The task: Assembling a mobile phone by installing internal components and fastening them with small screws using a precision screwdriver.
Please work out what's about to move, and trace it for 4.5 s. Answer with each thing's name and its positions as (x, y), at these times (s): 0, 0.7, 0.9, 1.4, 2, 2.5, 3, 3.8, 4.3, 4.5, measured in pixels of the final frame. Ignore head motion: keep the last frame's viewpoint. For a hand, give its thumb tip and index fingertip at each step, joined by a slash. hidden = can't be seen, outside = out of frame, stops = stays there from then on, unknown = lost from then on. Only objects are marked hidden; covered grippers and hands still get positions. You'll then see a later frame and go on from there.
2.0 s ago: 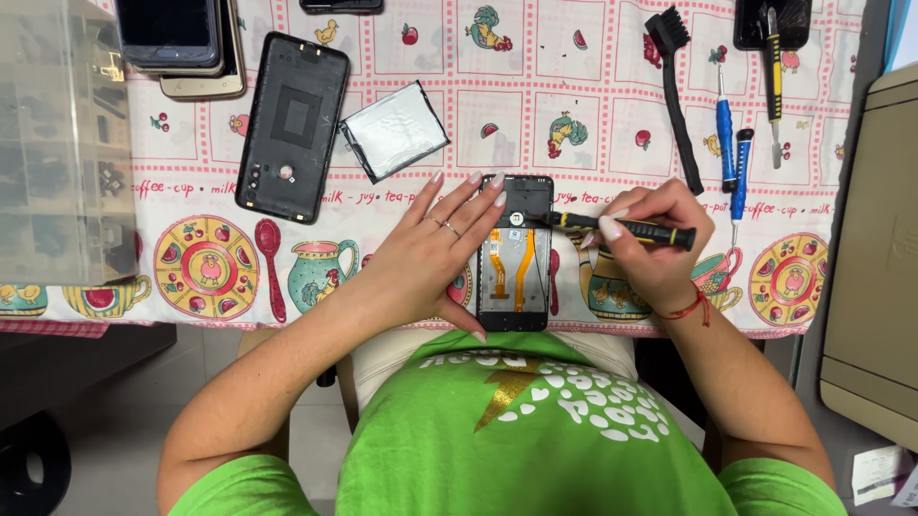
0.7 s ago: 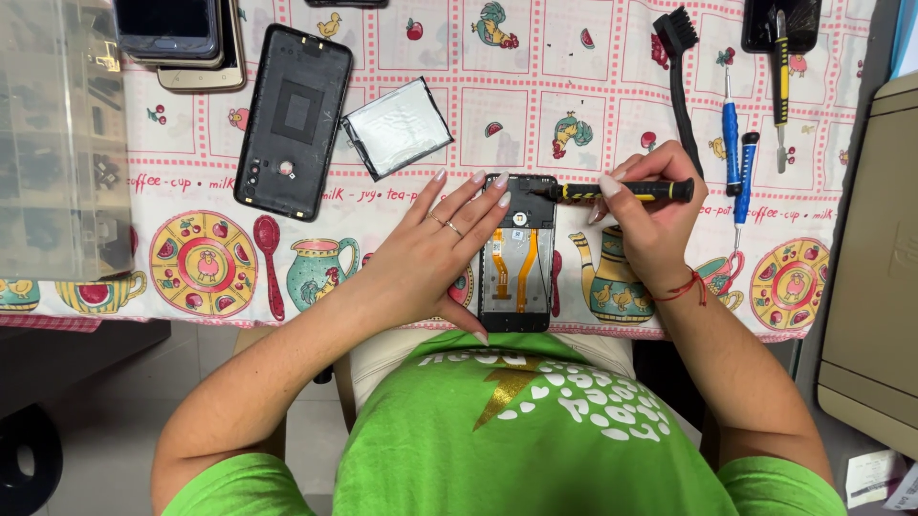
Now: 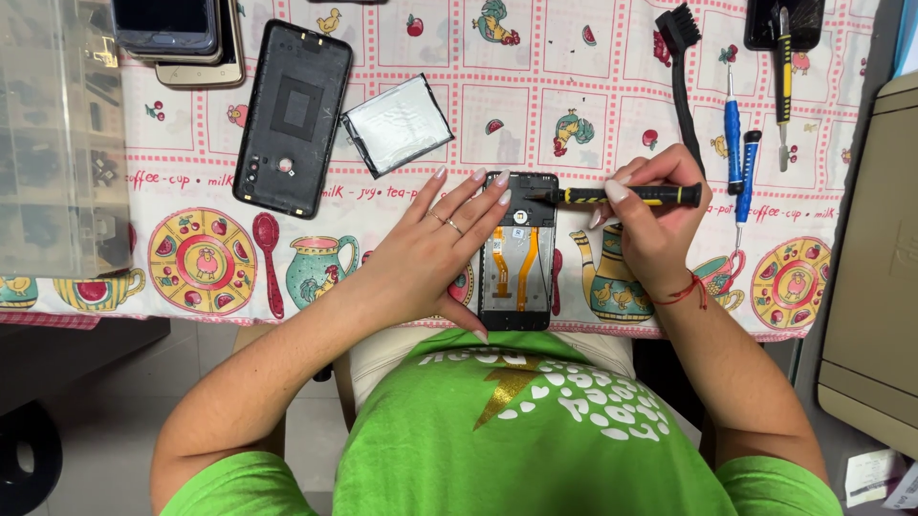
black and yellow precision screwdriver: (618, 195) (602, 216) (602, 216) (602, 217) (596, 219) (596, 220) (599, 218) (599, 221) stops
left hand: (481, 347)/(503, 203) (480, 348)/(503, 204) (480, 347)/(504, 203) (481, 346)/(504, 204) (482, 347)/(504, 204) (480, 346)/(503, 204) (482, 346)/(504, 203) (479, 341)/(514, 220) stops
right hand: (613, 183)/(636, 188) (592, 204)/(614, 208) (594, 203)/(616, 207) (591, 204)/(616, 208) (587, 207)/(610, 211) (588, 207)/(611, 211) (590, 204)/(615, 210) (590, 209)/(614, 211) stops

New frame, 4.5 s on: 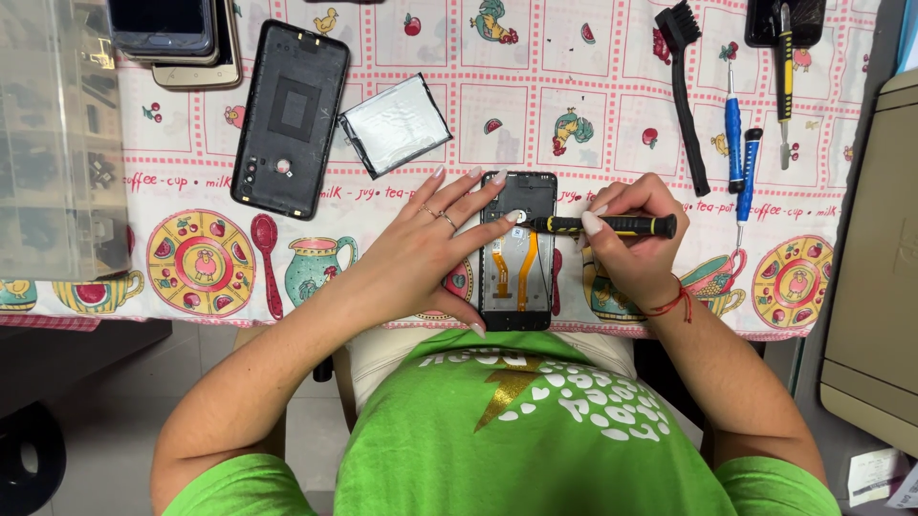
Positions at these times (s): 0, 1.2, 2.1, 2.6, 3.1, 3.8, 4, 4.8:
black and yellow precision screwdriver: (597, 225) (595, 234) (594, 229) (598, 230) (596, 230) (595, 232) (597, 250) (580, 269)
left hand: (478, 334)/(510, 220) (477, 336)/(504, 202) stops
right hand: (589, 214)/(612, 216) (587, 226)/(612, 225) (586, 222)/(611, 223) (590, 220)/(612, 221) (589, 219)/(612, 220) (587, 225)/(617, 229) (589, 245)/(621, 252) (573, 277)/(603, 275)

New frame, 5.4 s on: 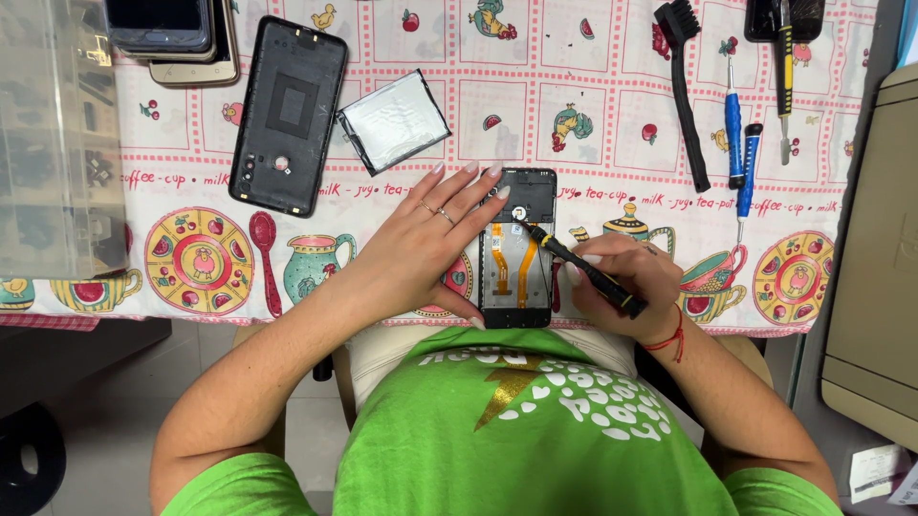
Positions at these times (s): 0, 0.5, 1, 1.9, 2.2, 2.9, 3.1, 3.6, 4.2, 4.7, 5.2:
left hand: (478, 332)/(503, 199) (478, 333)/(503, 200) (478, 332)/(503, 199) (477, 333)/(503, 199) (477, 333)/(503, 199) (476, 333)/(503, 200) (477, 334)/(503, 200) (477, 332)/(503, 199) (489, 316)/(505, 200) stops

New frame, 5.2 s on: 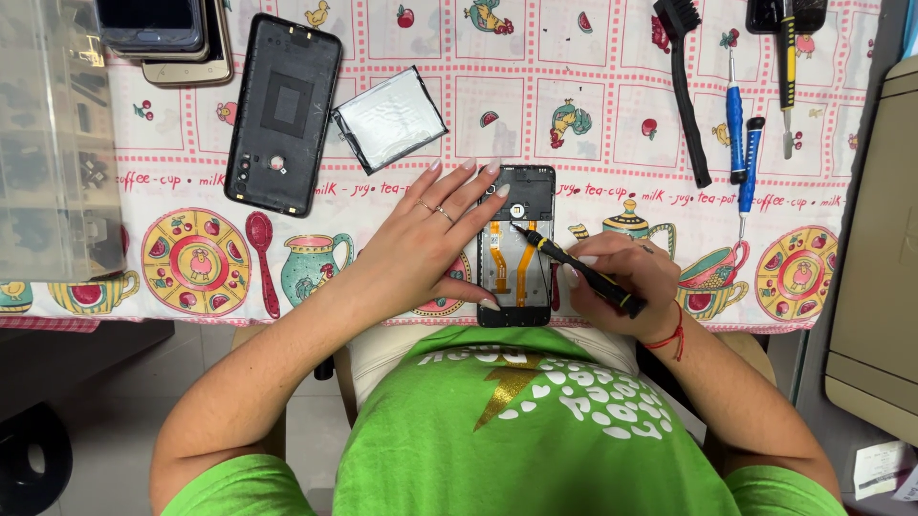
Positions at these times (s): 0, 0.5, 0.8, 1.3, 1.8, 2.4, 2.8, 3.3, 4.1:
left hand: (490, 308)/(503, 197) (490, 308)/(503, 197) (488, 308)/(503, 197) (490, 308)/(503, 197) (491, 308)/(504, 196) (489, 307)/(505, 198) (489, 309)/(516, 211) stops
right hand: (574, 277)/(595, 268) (575, 277)/(598, 268) (574, 275)/(597, 265) (574, 273)/(597, 265) (573, 274)/(597, 266) (573, 271)/(599, 264) (575, 271)/(598, 263) (576, 271)/(599, 264) (573, 255)/(582, 238)

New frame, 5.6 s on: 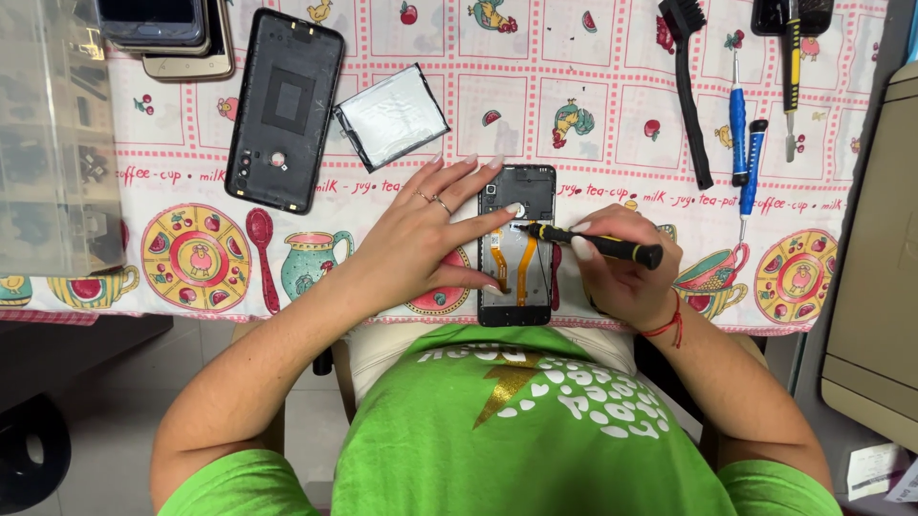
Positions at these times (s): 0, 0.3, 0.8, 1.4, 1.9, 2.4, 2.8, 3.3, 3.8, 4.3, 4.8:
black and yellow precision screwdriver: (585, 241) (583, 236) (592, 237) (589, 232) (591, 234) (590, 233) (589, 233) (577, 218) (549, 209) (538, 223) (525, 230)
left hand: (492, 289)/(513, 215) (488, 303)/(510, 195) (486, 303)/(508, 196) (487, 302)/(509, 194) (488, 304)/(508, 196) (489, 303)/(508, 195) (489, 304)/(508, 196) (485, 302)/(509, 195) (502, 301)/(506, 203) (542, 237)/(528, 213) (523, 240)/(536, 219)
right hand: (583, 241)/(589, 230) (577, 237)/(586, 224) (591, 238)/(598, 224) (587, 233)/(596, 221) (589, 235)/(596, 222) (588, 235)/(595, 222) (585, 233)/(593, 222) (560, 216)/(576, 205) (508, 188)/(572, 222) (512, 209)/(548, 227) (586, 248)/(530, 251)

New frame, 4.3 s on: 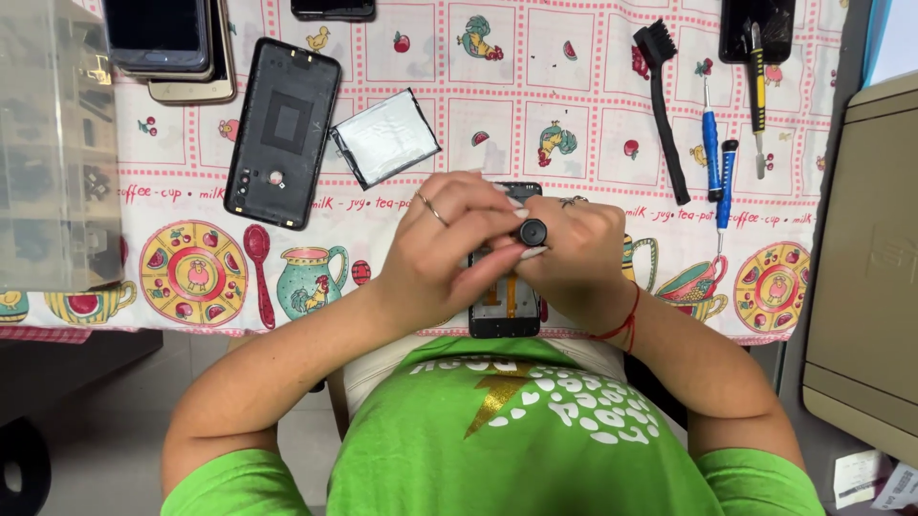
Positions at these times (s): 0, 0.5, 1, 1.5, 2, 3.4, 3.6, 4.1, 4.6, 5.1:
black and yellow precision screwdriver: (525, 234) (512, 241) (512, 231) stops
left hand: (528, 247)/(515, 224) (510, 250)/(522, 230) (467, 354)/(486, 225) (472, 348)/(485, 224) stops
right hand: (501, 222)/(535, 239) (570, 256)/(517, 260) (501, 239)/(551, 227) (497, 241)/(543, 216) (484, 248)/(544, 230) (571, 226)/(549, 232) (561, 223)/(550, 232) (586, 227)/(551, 225) (519, 221)/(552, 231) (584, 219)/(557, 220)

